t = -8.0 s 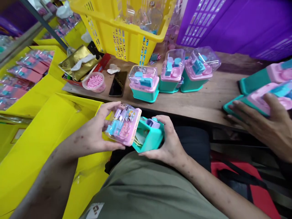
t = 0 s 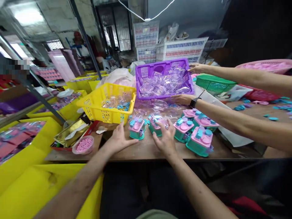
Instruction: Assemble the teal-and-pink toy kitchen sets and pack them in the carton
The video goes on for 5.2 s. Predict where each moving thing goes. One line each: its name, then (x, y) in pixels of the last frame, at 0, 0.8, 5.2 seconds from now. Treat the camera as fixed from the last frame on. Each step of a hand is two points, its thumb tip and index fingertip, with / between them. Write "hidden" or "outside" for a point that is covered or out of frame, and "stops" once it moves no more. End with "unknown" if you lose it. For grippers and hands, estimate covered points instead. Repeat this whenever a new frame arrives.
teal-and-pink toy kitchen set: (137, 128) (131, 134) hidden
teal-and-pink toy kitchen set: (157, 125) (154, 135) (193, 143)
left hand: (133, 143)/(123, 126) (130, 134)/(126, 125) unknown
right hand: (154, 133)/(155, 124) (158, 140)/(157, 123) (192, 150)/(197, 131)

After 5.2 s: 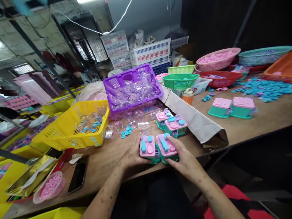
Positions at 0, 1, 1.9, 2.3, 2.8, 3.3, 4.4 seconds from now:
teal-and-pink toy kitchen set: hidden (119, 160) (118, 160) (117, 161) (119, 160) (119, 160) (109, 169)
teal-and-pink toy kitchen set: (167, 148) (131, 156) stops
clear plastic cover: hidden hidden (99, 145) (107, 158) (106, 162) (103, 162) (103, 163)
right hand: (165, 157)/(165, 137) (108, 138)/(109, 124) (94, 150)/(94, 142) (101, 168)/(102, 157) (99, 161)/(97, 156) (100, 163)/(95, 158) (95, 166)/(91, 157)

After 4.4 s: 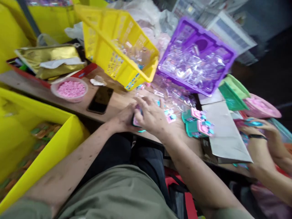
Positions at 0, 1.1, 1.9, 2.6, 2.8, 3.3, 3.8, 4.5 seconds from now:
teal-and-pink toy kitchen set: (138, 119) (128, 104) stops
teal-and-pink toy kitchen set: (170, 116) (157, 124) (157, 125) (157, 124) (157, 125) (156, 123) (157, 125) (157, 125)
clear plastic cover: (141, 112) (130, 97) stops
clear plastic cover: hidden (179, 108) (186, 116) (168, 123) (164, 123) (159, 119) (160, 121) (160, 121)
left hand: (141, 130)/(142, 108) (155, 137)/(154, 111) (155, 138)/(154, 109) (157, 139)/(155, 111) (157, 139)/(155, 111) (157, 140)/(154, 110) (157, 138)/(154, 112) (156, 138)/(155, 115)
right hand: (136, 109)/(134, 97) (176, 109)/(181, 101) (189, 124)/(189, 106) (164, 133)/(168, 109) (160, 131)/(163, 110) (150, 120)/(155, 106) (155, 123)/(156, 107) (155, 123)/(154, 109)

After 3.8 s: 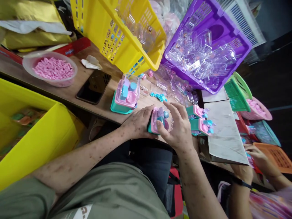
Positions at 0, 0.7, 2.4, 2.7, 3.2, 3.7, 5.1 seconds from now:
teal-and-pink toy kitchen set: (158, 121) (158, 122) (140, 92) stops
teal-and-pink toy kitchen set: (202, 127) (202, 127) (185, 130) (160, 121) (160, 120) (164, 121) (168, 120)
clear plastic cover: (163, 119) (164, 119) (144, 84) stops
clear plastic cover: hidden hidden (195, 117) (195, 117) (205, 125) (183, 129) (191, 113)
left hand: (156, 136)/(157, 106) (155, 135)/(157, 110) (164, 132)/(171, 126) (163, 136)/(174, 108) (164, 134)/(170, 104) (164, 134)/(170, 104) (171, 132)/(171, 103)
right hand: (158, 120)/(161, 102) (157, 120)/(157, 103) (197, 133)/(197, 130) (192, 130)/(201, 118) (219, 127)/(213, 119) (207, 110)/(197, 110) (206, 107)/(195, 100)

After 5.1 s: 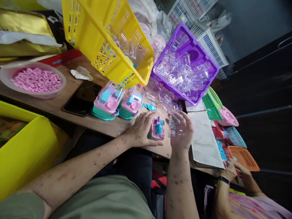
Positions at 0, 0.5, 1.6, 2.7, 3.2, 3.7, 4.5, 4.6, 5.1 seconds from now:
teal-and-pink toy kitchen set: (157, 129) (158, 131) (157, 130) (155, 129) (156, 130) (156, 129) (152, 123) stops
clear plastic cover: (176, 125) (174, 132) (180, 131) (161, 127) (161, 128) (160, 128) (153, 117) stops
left hand: (159, 142)/(158, 115) (157, 132)/(157, 131) (156, 145)/(153, 116) (154, 144)/(154, 119) (154, 144)/(154, 119) (151, 142)/(153, 117) (145, 130)/(158, 124) (142, 130)/(156, 123) (140, 129)/(159, 121)
right hand: (187, 120)/(178, 113) (186, 128)/(177, 120) (190, 126)/(185, 118) (158, 121)/(155, 115) (159, 121)/(156, 116) (165, 121)/(160, 113) (151, 112)/(150, 106) (147, 111)/(145, 106) (169, 118)/(168, 112)

